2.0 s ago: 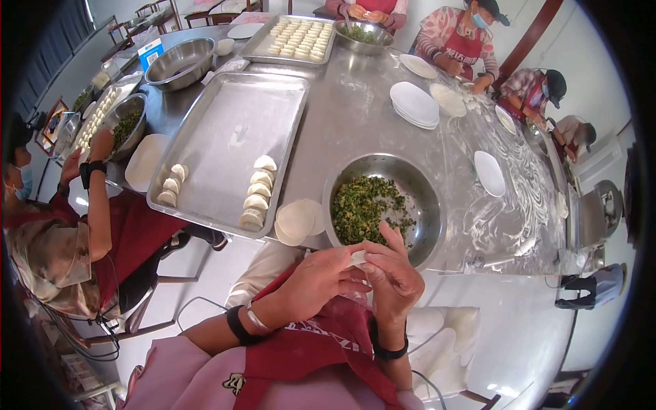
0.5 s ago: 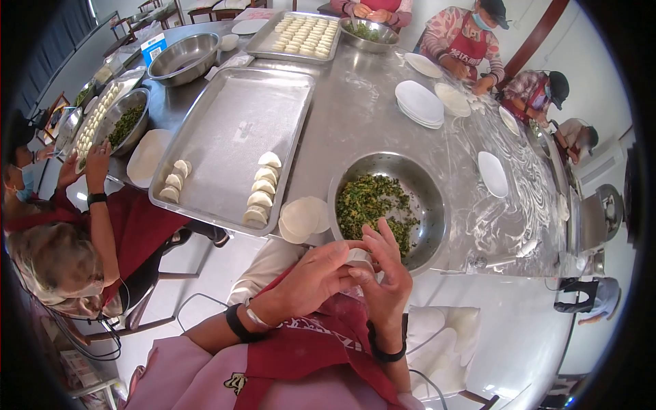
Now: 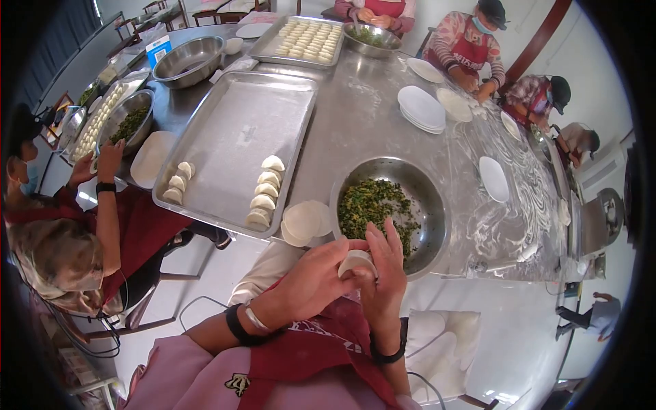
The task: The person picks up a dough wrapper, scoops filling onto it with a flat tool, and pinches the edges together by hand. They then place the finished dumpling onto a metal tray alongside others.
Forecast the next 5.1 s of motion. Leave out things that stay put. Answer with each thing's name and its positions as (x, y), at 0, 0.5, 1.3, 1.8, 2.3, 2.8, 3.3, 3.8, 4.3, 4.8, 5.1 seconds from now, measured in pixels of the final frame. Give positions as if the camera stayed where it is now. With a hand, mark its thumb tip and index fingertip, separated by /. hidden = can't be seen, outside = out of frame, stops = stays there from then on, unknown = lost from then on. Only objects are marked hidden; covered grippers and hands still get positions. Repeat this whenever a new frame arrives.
white crescent dumpling: (357, 264) (303, 213) (278, 153) (281, 155) (283, 161) (278, 154) stops
white dough dumpling wrapper: hidden hidden hidden hidden (302, 222) (317, 221) (316, 220) (316, 229) (332, 234) (330, 220) (349, 207)
flat metal filling spatula: hidden (374, 274) (374, 274) (374, 274) (374, 274) (374, 274) (367, 270) (417, 230) (398, 216) (396, 213) (403, 214)
left hand: (343, 240)/(370, 245) (312, 217)/(320, 198) (275, 151)/(282, 145) (277, 153)/(284, 146) (274, 159)/(288, 151) (306, 218)/(313, 208) (306, 224)/(309, 220) (317, 221)/(320, 209) (326, 226)/(337, 219) (324, 212)/(337, 206) (346, 196)/(358, 190)
right hand: (354, 263)/(369, 236) (394, 263)/(396, 245) (420, 278)/(418, 268) (416, 278)/(414, 270) (411, 286)/(410, 275) (397, 293)/(398, 279) (372, 279)/(372, 269) (437, 235)/(436, 232) (408, 212)/(405, 211) (414, 216)/(409, 212) (424, 217)/(418, 213)

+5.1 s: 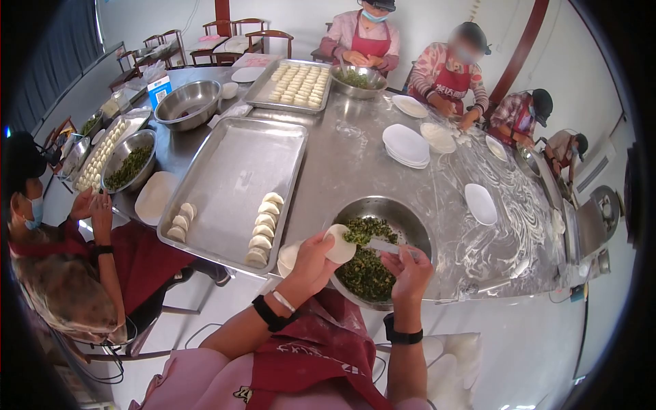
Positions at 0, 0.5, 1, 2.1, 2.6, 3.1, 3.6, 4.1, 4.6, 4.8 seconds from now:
white dough dumpling wrapper: (339, 244) (343, 239) (344, 255) (338, 263) (353, 276) (352, 282) (355, 277) (355, 273) (355, 277) (355, 280)
flat metal filling spatula: (387, 247) (352, 259) (372, 269) hidden hidden hidden (362, 301) hidden hidden hidden
left hand: (334, 235)/(345, 229) (333, 222)/(348, 222) (327, 235)/(350, 236) (323, 244)/(342, 245) (340, 257)/(361, 257) (360, 290)/(365, 268) (355, 282)/(359, 263) (353, 276)/(358, 260) (356, 282)/(361, 263) (355, 285)/(360, 266)
right hand: (405, 248)/(401, 246) (358, 283)/(355, 276) (405, 276)/(399, 271) (388, 295)/(389, 292) (360, 297)/(361, 290) (368, 279)/(369, 275) (376, 279)/(380, 268) (365, 280)/(370, 270) (364, 281)/(373, 270) (359, 284)/(368, 273)

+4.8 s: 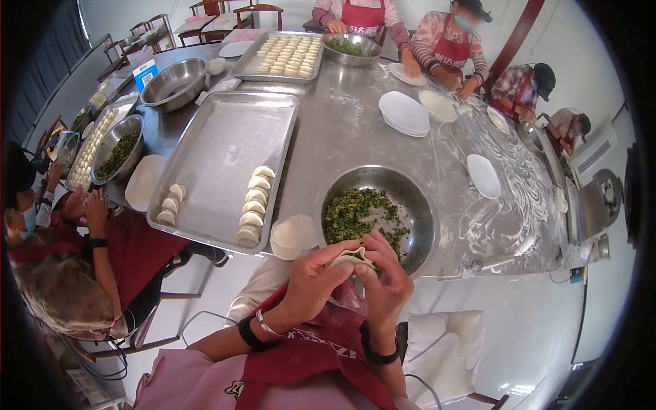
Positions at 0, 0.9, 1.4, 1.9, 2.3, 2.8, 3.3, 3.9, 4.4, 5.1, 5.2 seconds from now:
white dough dumpling wrapper: (352, 258) (348, 268) (350, 267) (356, 261) (350, 263) (351, 272) (352, 270) (348, 276) (343, 275) (350, 269) (349, 270)
left hand: (349, 265)/(355, 244) (346, 273)/(355, 250) (354, 270)/(363, 236) (352, 273)/(359, 246) (349, 274)/(356, 246) (350, 280)/(361, 247) (349, 274)/(354, 244) (349, 284)/(363, 258) (354, 283)/(359, 257) (335, 261)/(357, 250) (338, 264)/(359, 251)
right hand: (354, 264)/(365, 252) (350, 271)/(356, 261) (358, 268)/(364, 253) (357, 265)/(366, 256) (350, 267)/(356, 254) (343, 275)/(348, 262) (348, 269)/(353, 260) (340, 284)/(346, 273) (341, 279)/(345, 268) (349, 266)/(350, 246) (349, 269)/(353, 247)

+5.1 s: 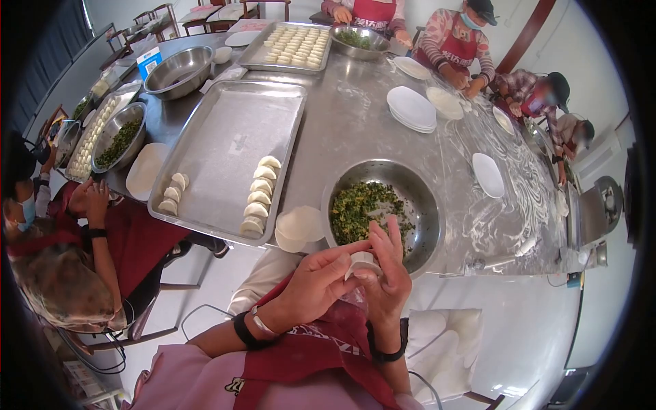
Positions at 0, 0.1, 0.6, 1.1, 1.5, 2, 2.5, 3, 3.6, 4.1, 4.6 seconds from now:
white dough dumpling wrapper: (362, 264) (360, 265) (362, 266) (353, 277) (346, 286) (357, 269) (352, 282) (320, 238) (270, 142) (275, 148) (275, 152)
left hand: (346, 256)/(368, 245) (348, 259)/(369, 245) (352, 262)/(372, 241) (344, 258)/(373, 256) (343, 256)/(371, 266) (342, 255)/(368, 260) (344, 255)/(370, 269) (326, 240)/(336, 227) (267, 145)/(277, 139) (270, 149)/(278, 143) (270, 154)/(279, 147)
right hand: (361, 261)/(363, 241) (361, 264)/(365, 241) (366, 265)/(374, 253) (359, 274)/(360, 265) (348, 288)/(348, 278) (355, 268)/(358, 260) (346, 280)/(344, 270) (378, 273)/(383, 250) (412, 273)/(410, 262) (403, 268)/(403, 261) (406, 282)/(406, 271)

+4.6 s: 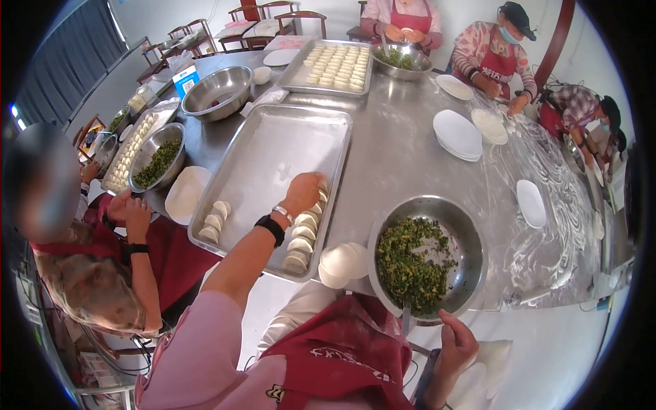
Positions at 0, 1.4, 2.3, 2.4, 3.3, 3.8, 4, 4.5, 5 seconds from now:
white dough dumpling wrapper: (347, 260) (354, 271) (375, 283) (373, 282) (402, 256) (397, 270) (396, 281) (396, 287) (392, 282)
flat metal filling spatula: (406, 319) (431, 291) (426, 259) (425, 259) (414, 270) (434, 287) (429, 285) (430, 286) hidden
left hand: (315, 186)/(325, 179) (352, 269)/(339, 261) (371, 282)/(381, 274) (367, 279)/(380, 273) (390, 234)/(413, 234) (381, 249)/(405, 252) (383, 260)/(407, 265) (385, 265)/(409, 270) (380, 264)/(400, 266)
right hand: (444, 327)/(446, 318) (451, 297)/(450, 293) (440, 255)/(438, 254) (439, 257)/(437, 255) (419, 295)/(422, 290) (458, 289)/(452, 282) (455, 287)/(450, 280) (455, 287)/(451, 281) (436, 312)/(438, 306)

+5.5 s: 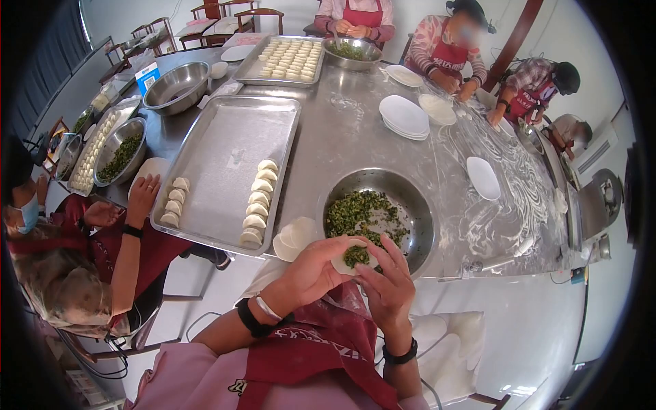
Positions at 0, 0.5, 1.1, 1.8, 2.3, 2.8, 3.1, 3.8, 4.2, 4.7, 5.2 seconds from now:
white dough dumpling wrapper: (355, 256) (356, 257) (355, 247) (357, 257) (351, 259) (348, 262) (350, 266) (350, 272) (345, 269) (353, 255) (352, 260)
left hand: (342, 237)/(366, 237) (365, 269)/(372, 251) (354, 252)/(357, 230) (356, 264)/(363, 240) (352, 266)/(359, 247) (347, 269)/(356, 251) (345, 271)/(352, 246) (345, 275)/(356, 267) (347, 273)/(355, 234) (347, 267)/(354, 244) (349, 273)/(356, 245)
right hand: (361, 278)/(362, 266) (366, 255)/(368, 242) (364, 260)/(373, 248) (363, 262)/(371, 247) (361, 262)/(367, 254) (356, 264)/(362, 252) (350, 271)/(356, 258) (350, 273)/(353, 264) (347, 277)/(348, 256) (359, 262)/(363, 250) (354, 265)/(361, 259)

